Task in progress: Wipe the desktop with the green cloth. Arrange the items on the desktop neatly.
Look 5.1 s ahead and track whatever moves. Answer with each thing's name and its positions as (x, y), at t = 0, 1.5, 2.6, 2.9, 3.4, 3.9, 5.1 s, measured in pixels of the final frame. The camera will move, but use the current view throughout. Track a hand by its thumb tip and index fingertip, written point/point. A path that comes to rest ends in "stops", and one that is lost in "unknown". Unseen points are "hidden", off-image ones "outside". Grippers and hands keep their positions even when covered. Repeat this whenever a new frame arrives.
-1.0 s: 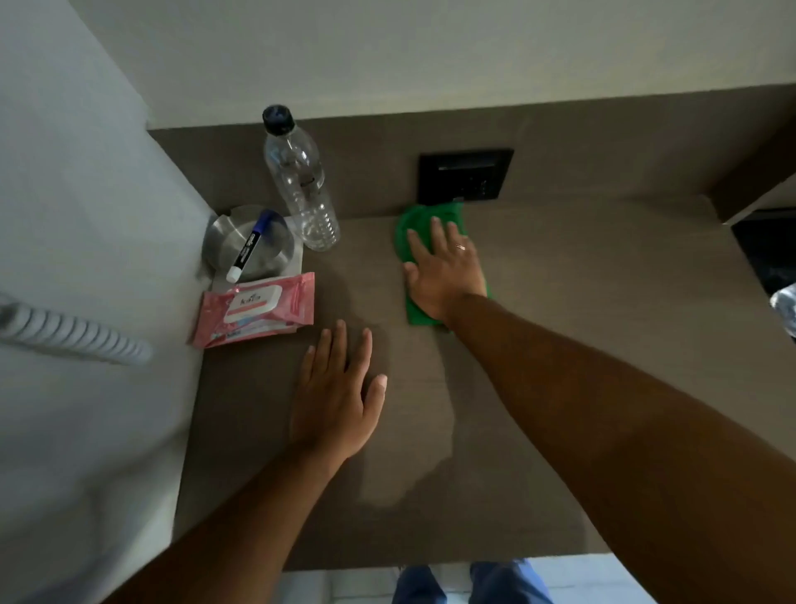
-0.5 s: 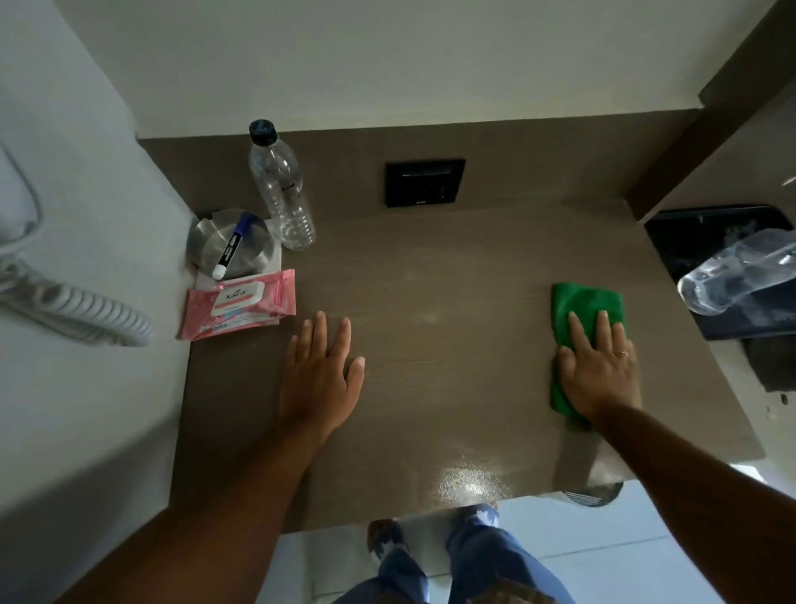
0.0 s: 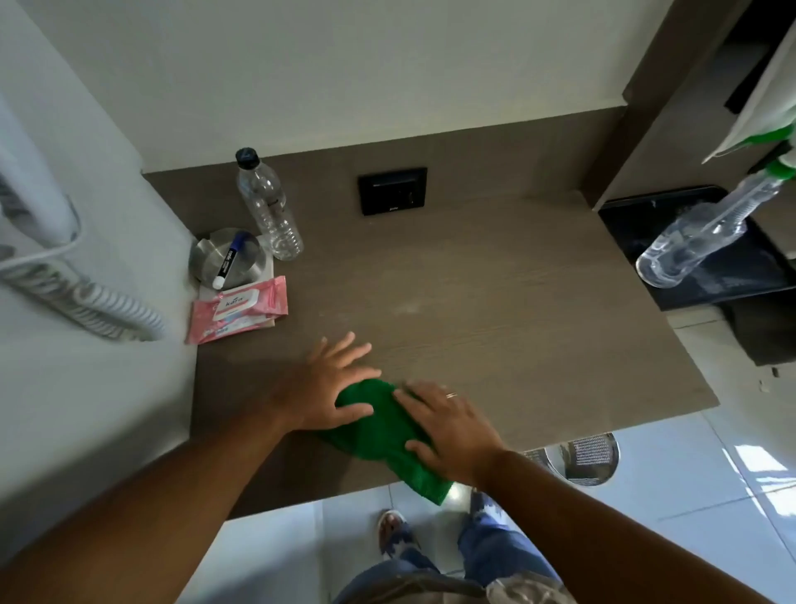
green cloth: (386, 433) (759, 304) (733, 214) stops
clear water bottle with dark cap: (269, 208) (269, 208) (269, 208) (269, 208) (269, 212) (318, 196) (598, 158)
pink wet wipes pack: (238, 309) (238, 309) (238, 309) (238, 309) (244, 306) (245, 301) (413, 227)
left hand: (369, 403)/(378, 365) (746, 294)/(736, 291) (492, 309)/(480, 301) (286, 315)/(264, 307) (266, 329)/(230, 307) (275, 317)/(244, 302) (406, 244)/(414, 233)
right hand: (406, 443)/(397, 391) outside (621, 296)/(603, 280) (445, 270)/(434, 260) (235, 171)/(242, 147) (324, 150)/(323, 136) (644, 110)/(629, 105)

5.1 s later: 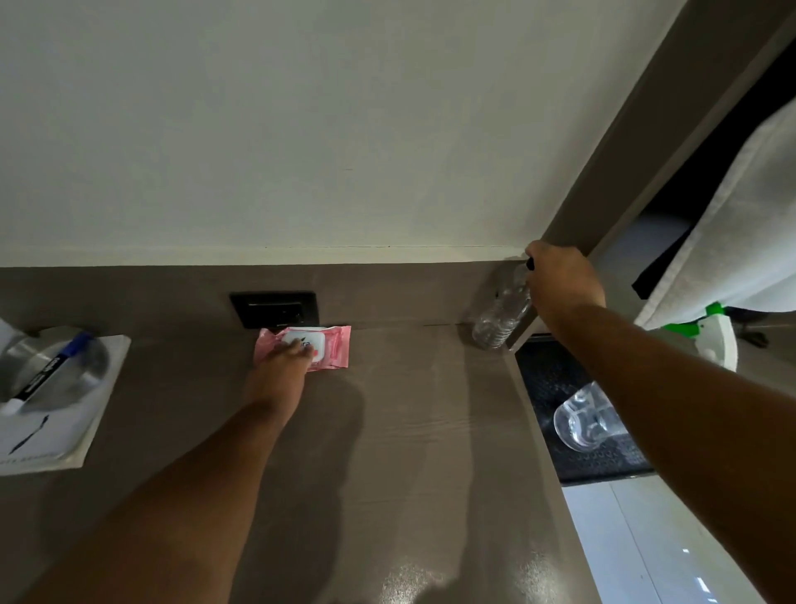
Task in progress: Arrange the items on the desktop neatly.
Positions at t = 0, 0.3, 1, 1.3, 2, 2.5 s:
round metal ashtray: (52, 370) (52, 370) (52, 370) (61, 368) (351, 415) (453, 345)
marker with blue cap: (47, 372) (47, 372) (47, 372) outside (19, 381) (24, 389)
left hand: (290, 367)/(307, 351) (281, 411)/(274, 376) (1, 402)/outside outside (39, 427)/(11, 421) (214, 432)/(177, 397)
right hand: (550, 275)/(537, 264) (492, 303)/(489, 259) (80, 369)/(91, 382) (103, 369)/(111, 370) (390, 438)/(385, 438) (468, 361)/(464, 367)

